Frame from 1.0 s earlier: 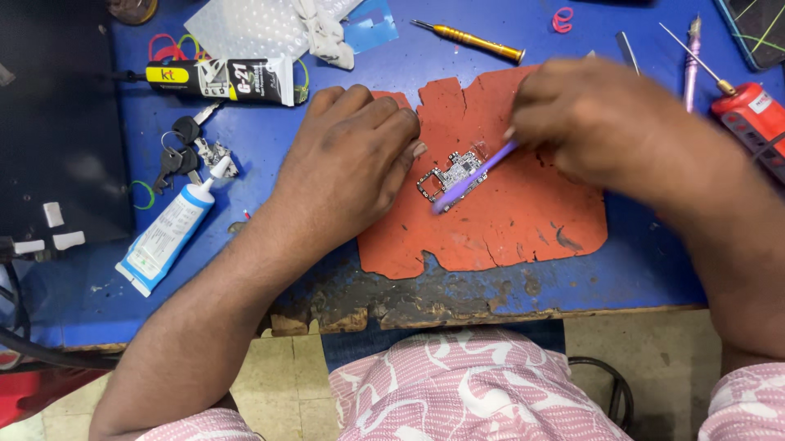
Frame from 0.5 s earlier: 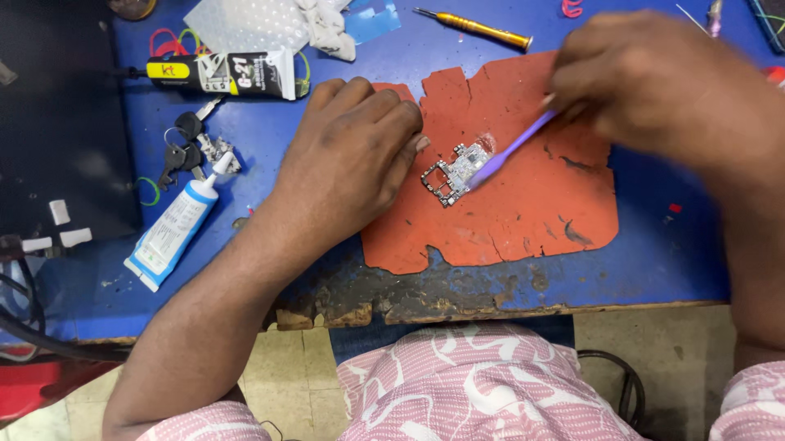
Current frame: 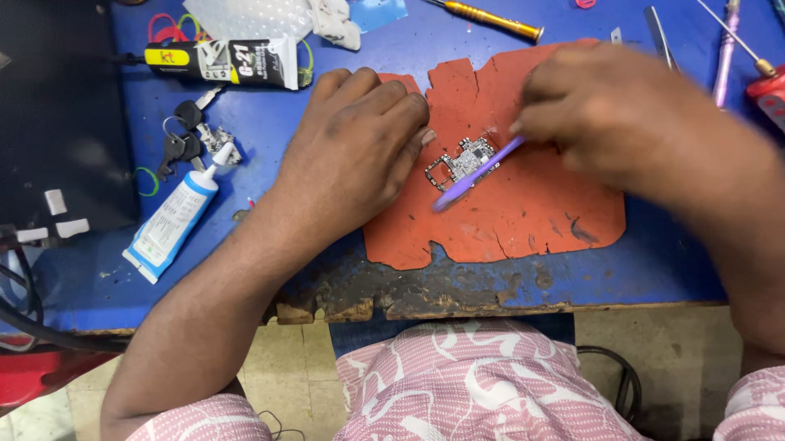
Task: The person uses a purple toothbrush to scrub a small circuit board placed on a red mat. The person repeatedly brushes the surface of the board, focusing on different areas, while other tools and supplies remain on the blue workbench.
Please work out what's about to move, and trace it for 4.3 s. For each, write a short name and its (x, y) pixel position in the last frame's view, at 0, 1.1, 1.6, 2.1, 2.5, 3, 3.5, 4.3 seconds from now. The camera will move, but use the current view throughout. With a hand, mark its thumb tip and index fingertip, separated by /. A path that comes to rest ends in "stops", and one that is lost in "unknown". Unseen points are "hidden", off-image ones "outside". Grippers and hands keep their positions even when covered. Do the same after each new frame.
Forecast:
purple toothbrush: (482, 170) (503, 130) (491, 135) (517, 117) (499, 129) (515, 126) (484, 160) (528, 132)
left hand: (426, 142)/(418, 124) (414, 165)/(440, 147) (417, 164)/(440, 154) (411, 163)/(443, 142) stops
right hand: (572, 147)/(525, 134) (584, 104)/(553, 93) (567, 127)/(541, 101) (589, 80)/(566, 68) (580, 117)/(552, 93) (589, 104)/(563, 80) (572, 133)/(546, 126) (601, 102)/(571, 85)

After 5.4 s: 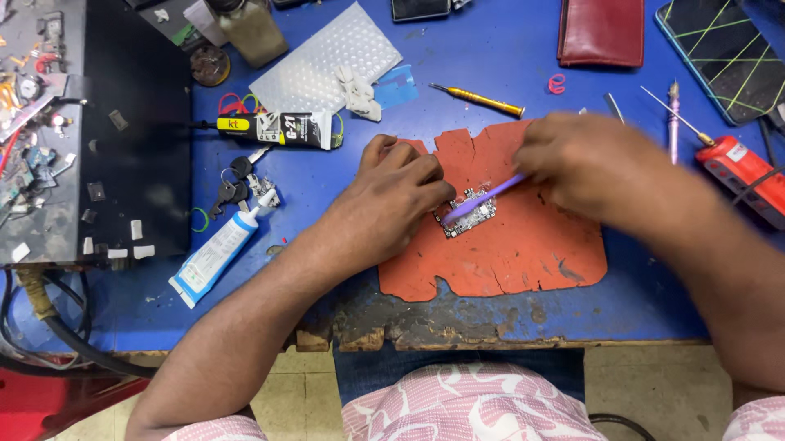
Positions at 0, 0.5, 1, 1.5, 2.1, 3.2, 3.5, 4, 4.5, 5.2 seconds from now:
purple toothbrush: (487, 196) (504, 186) (475, 203) (504, 181) (498, 194) (505, 202) (510, 187) (482, 199) (504, 184) (518, 176)
right hand: (554, 188)/(533, 175) (564, 171)/(543, 155) (543, 188)/(518, 177) (564, 169)/(548, 154) (556, 192)/(538, 168) (561, 193)/(548, 176) (572, 180)/(548, 158) (551, 186)/(525, 177) (565, 191)/(550, 161) (579, 150)/(562, 143)

